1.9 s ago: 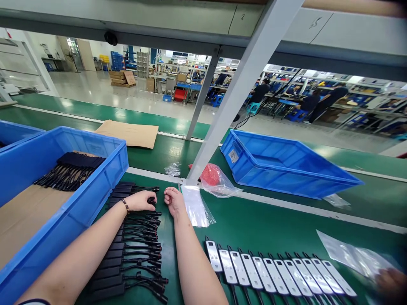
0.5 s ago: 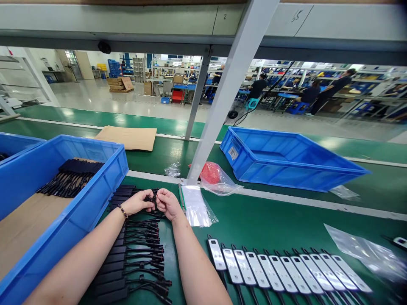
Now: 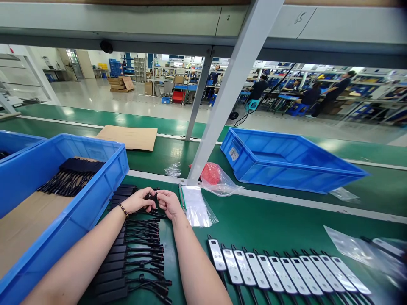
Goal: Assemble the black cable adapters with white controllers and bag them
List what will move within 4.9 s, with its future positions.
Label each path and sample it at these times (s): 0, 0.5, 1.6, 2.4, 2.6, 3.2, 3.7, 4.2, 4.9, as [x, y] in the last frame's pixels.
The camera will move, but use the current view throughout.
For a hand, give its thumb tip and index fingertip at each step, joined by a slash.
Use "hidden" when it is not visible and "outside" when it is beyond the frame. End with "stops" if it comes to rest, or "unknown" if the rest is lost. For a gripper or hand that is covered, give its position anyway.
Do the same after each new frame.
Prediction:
right hand: [158, 195]/[157, 194] [157, 196]/[157, 195] [156, 196]/[158, 198] [165, 192]/[166, 189] [168, 188]/[168, 189] [165, 190]/[166, 191] [160, 193]/[161, 193] [156, 195]/[158, 199] [165, 191]/[166, 188]

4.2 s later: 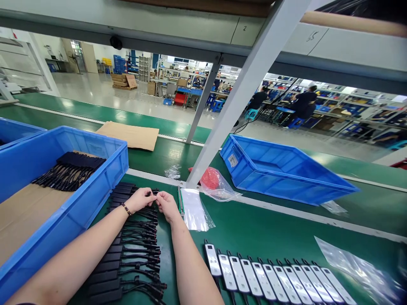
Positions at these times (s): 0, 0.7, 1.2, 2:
right hand: [156, 195]/[158, 199] [165, 192]/[166, 189] [159, 194]/[159, 194] [158, 194]/[160, 196]

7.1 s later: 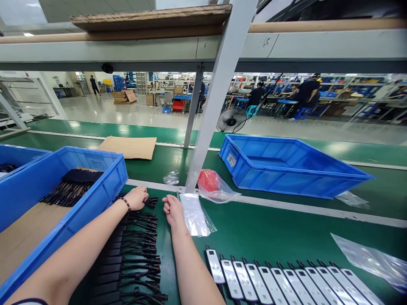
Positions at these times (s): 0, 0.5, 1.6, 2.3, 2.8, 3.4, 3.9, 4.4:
left hand: [146, 203]/[146, 202] [151, 197]/[151, 195] [155, 192]/[154, 197] [156, 199]/[156, 200] [154, 201]/[154, 203] [156, 203]/[153, 206] [154, 200]/[155, 204] [153, 204]/[155, 204]
right hand: [168, 194]/[169, 198] [166, 195]/[166, 197] [163, 197]/[165, 198] [159, 197]/[160, 199] [157, 199]/[157, 202] [155, 201]/[157, 205] [166, 205]/[168, 196] [164, 199]/[166, 195]

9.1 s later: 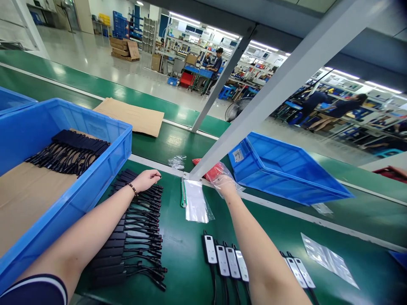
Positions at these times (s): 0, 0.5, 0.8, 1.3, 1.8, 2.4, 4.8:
left hand: [160, 178]/[161, 180] [160, 180]/[160, 181] [159, 183]/[159, 182] [159, 180]/[159, 178] [159, 178]/[159, 178] [159, 178]/[158, 181] outside

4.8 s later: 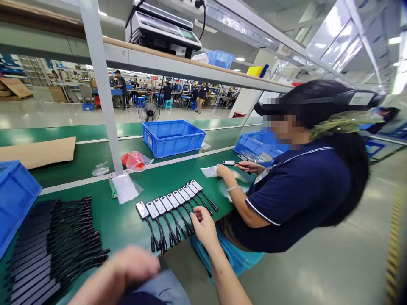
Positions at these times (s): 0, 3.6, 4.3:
left hand: [112, 275]/[114, 236] [176, 199]/[166, 192] [179, 209]/[167, 198]
right hand: [193, 213]/[194, 210] [219, 168]/[218, 167] [186, 204]/[187, 205]

